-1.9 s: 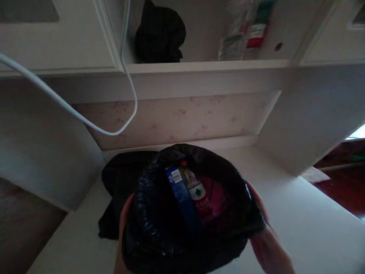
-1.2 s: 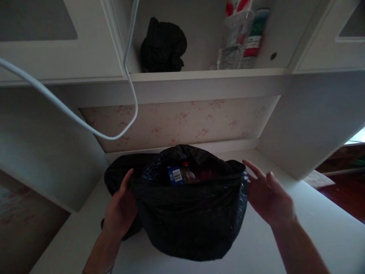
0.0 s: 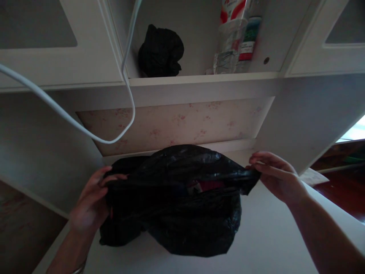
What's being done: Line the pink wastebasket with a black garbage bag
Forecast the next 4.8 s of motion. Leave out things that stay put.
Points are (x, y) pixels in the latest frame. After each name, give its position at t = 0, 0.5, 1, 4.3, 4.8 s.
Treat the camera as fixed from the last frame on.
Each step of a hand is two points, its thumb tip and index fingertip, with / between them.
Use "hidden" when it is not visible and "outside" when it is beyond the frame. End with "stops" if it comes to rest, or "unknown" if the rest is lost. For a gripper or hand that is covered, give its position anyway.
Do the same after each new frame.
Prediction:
black garbage bag filled with trash: (187, 202) (187, 201) (186, 186) hidden (193, 202)
left hand: (108, 184)/(109, 167) (125, 216)/(136, 203) unknown
right hand: (254, 163)/(254, 155) (239, 195)/(226, 179) (246, 200)/(227, 155) unknown

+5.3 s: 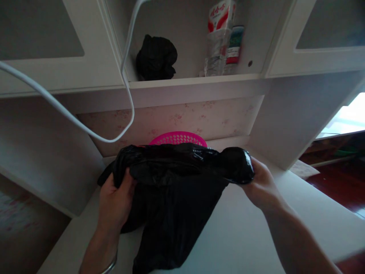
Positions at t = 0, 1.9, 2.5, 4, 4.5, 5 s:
black garbage bag filled with trash: (177, 199) (201, 219) (206, 221) (193, 223) (190, 231) (189, 227)
left hand: (133, 165)/(132, 164) (140, 201)/(135, 192) (178, 186)/(170, 181) (206, 234)/(215, 223) (201, 237)/(207, 233) unknown

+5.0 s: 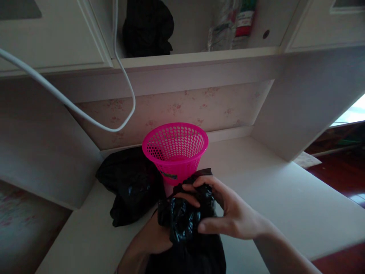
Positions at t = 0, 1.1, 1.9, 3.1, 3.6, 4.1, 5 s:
black garbage bag filled with trash: (188, 232) (194, 227) (196, 228) (196, 219) (196, 218) (198, 214) (202, 219)
right hand: (198, 226)/(191, 188) (198, 218)/(200, 195) (214, 222)/(201, 208) (203, 207)/(203, 200) (201, 212)/(203, 201) (220, 201)/(204, 195) (219, 157)/(219, 165)

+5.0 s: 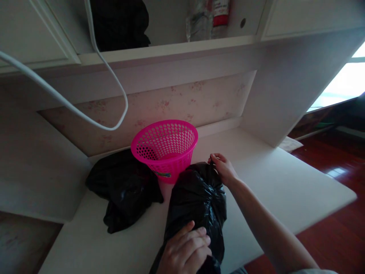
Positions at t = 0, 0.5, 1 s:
black garbage bag filled with trash: (197, 213) (194, 231) (202, 226)
left hand: (208, 266)/(212, 257) (208, 196)/(215, 192) (213, 185)/(226, 187)
right hand: (209, 150)/(211, 158) (215, 194)/(212, 185) (199, 215)/(192, 203)

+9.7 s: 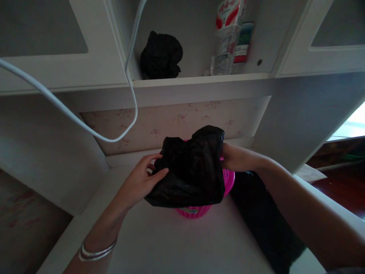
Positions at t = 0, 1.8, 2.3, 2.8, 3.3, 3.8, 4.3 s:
pink plastic wastebasket: (197, 198) (202, 209) (199, 205) (195, 200) (193, 204) (183, 205) (187, 203)
empty black garbage bag: (188, 169) (202, 208) (199, 203) (195, 197) (193, 202) (183, 202) (187, 202)
left hand: (168, 165)/(162, 156) (157, 166)/(155, 168) unknown

